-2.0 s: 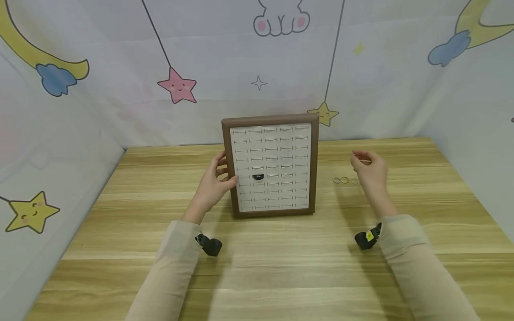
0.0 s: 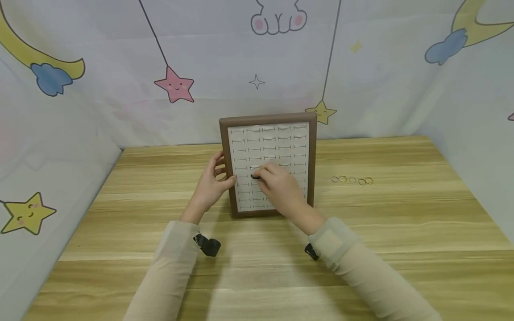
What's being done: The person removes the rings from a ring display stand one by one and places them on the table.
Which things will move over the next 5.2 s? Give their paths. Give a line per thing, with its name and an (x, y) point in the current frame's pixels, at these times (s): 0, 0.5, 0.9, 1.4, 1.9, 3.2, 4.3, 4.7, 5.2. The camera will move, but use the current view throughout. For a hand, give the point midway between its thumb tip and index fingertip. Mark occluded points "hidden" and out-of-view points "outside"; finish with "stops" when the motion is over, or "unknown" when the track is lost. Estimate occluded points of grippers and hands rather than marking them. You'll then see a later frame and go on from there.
black ring: (255, 176) (255, 176) (256, 177) (256, 176) (260, 174) (343, 146) (379, 176) (379, 180) (380, 181)
right hand: (251, 178) (251, 178) (253, 178) (255, 179) (258, 174) (338, 145) (373, 174) (371, 178) (375, 179)

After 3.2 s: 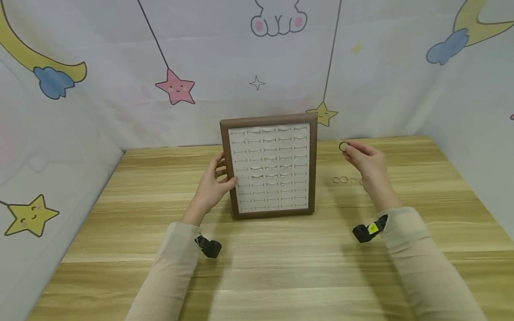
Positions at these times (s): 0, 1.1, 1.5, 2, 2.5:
black ring: (344, 146) (380, 176) (381, 180) stops
right hand: (339, 146) (374, 174) (373, 178) (376, 180) (392, 172)

